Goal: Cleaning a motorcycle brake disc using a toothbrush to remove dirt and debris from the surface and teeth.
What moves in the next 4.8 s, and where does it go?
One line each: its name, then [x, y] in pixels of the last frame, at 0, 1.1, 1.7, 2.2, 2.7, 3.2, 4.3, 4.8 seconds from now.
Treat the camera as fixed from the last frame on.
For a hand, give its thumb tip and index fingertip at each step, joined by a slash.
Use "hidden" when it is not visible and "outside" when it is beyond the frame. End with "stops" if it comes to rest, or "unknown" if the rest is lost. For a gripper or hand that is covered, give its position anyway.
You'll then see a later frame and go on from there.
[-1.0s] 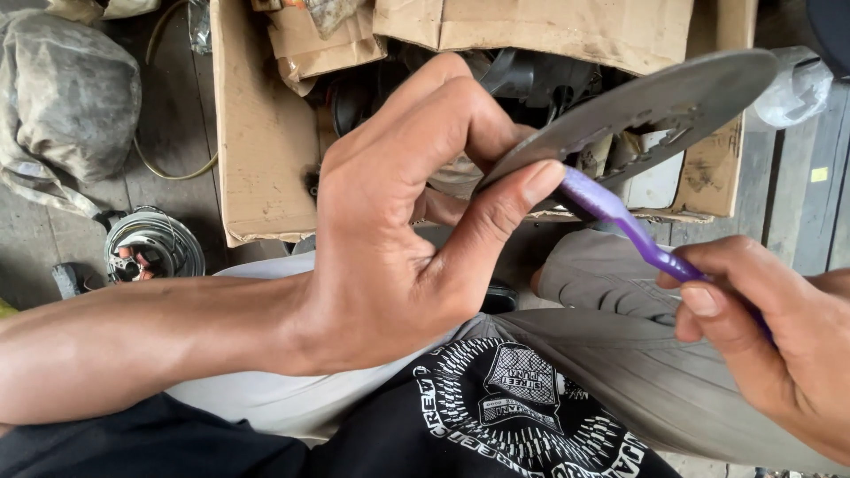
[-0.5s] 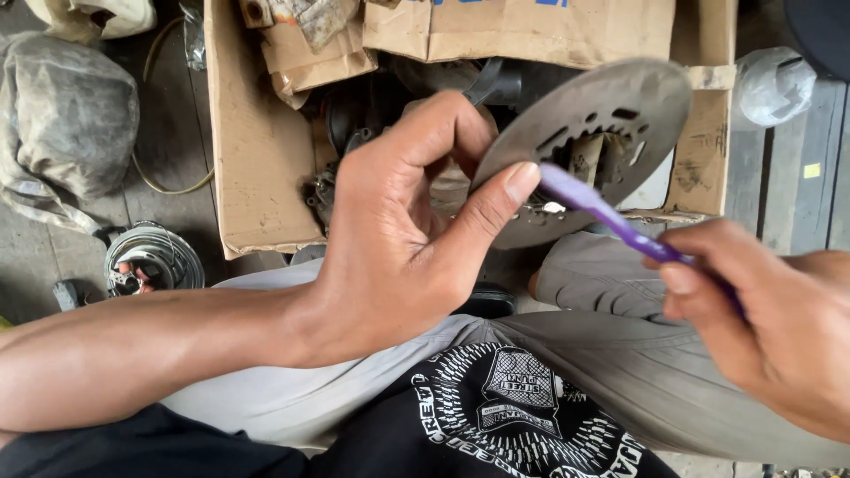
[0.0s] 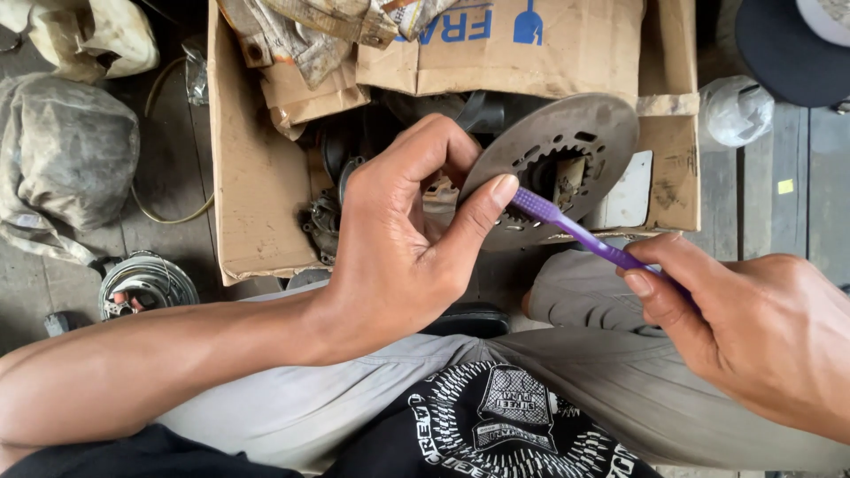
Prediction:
metal disc with toothed center: [550, 173] [514, 123] [524, 141] [525, 158] [557, 255] [554, 239] [548, 239] [520, 218]
purple toothbrush: [598, 246] [650, 241] [619, 258] [622, 257] [629, 248] [629, 230] [676, 189] [676, 202]
left hand: [506, 189]/[479, 202] [468, 156]/[431, 178] [476, 174]/[436, 199] [474, 172]/[464, 179] [516, 216]/[525, 240] [500, 199]/[524, 211] [502, 211]/[526, 217] [476, 172]/[494, 203]
right hand: [640, 276]/[640, 263] [685, 275]/[667, 265] [657, 288]/[649, 281] [652, 280]/[647, 262] [668, 266]/[659, 249] [667, 247]/[677, 239] [709, 215]/[703, 213] [708, 224]/[711, 220]

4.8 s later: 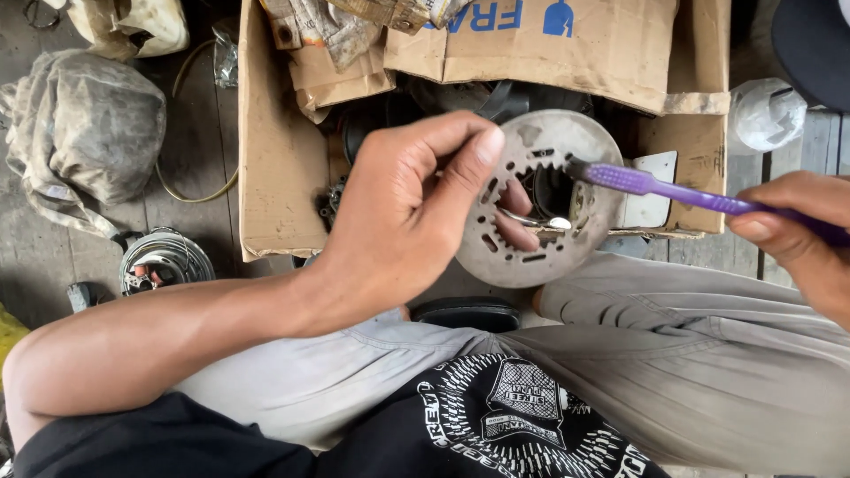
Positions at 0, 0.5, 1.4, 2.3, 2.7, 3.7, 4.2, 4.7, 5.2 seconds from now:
metal disc with toothed center: [542, 199] [541, 202] [530, 182] [531, 183] [529, 161] [535, 188] [529, 190] [542, 273] [516, 211]
purple toothbrush: [697, 198] [702, 223] [658, 270] [678, 252] [725, 194] [703, 208] [681, 254] [689, 218] [690, 246]
left hand: [499, 150]/[516, 184] [498, 152]/[517, 183] [472, 124]/[499, 150] [469, 129]/[490, 159] [466, 127]/[489, 148] [461, 132]/[482, 171] [461, 132]/[478, 166] [525, 203]/[529, 241] [475, 132]/[491, 177]
right hand: [730, 221]/[732, 217] [738, 247]/[739, 241] [699, 285]/[703, 275] [728, 267]/[716, 257] [766, 216]/[773, 208] [746, 235]/[738, 229] [724, 273]/[717, 263] [722, 240]/[725, 230] [726, 267]/[721, 258]

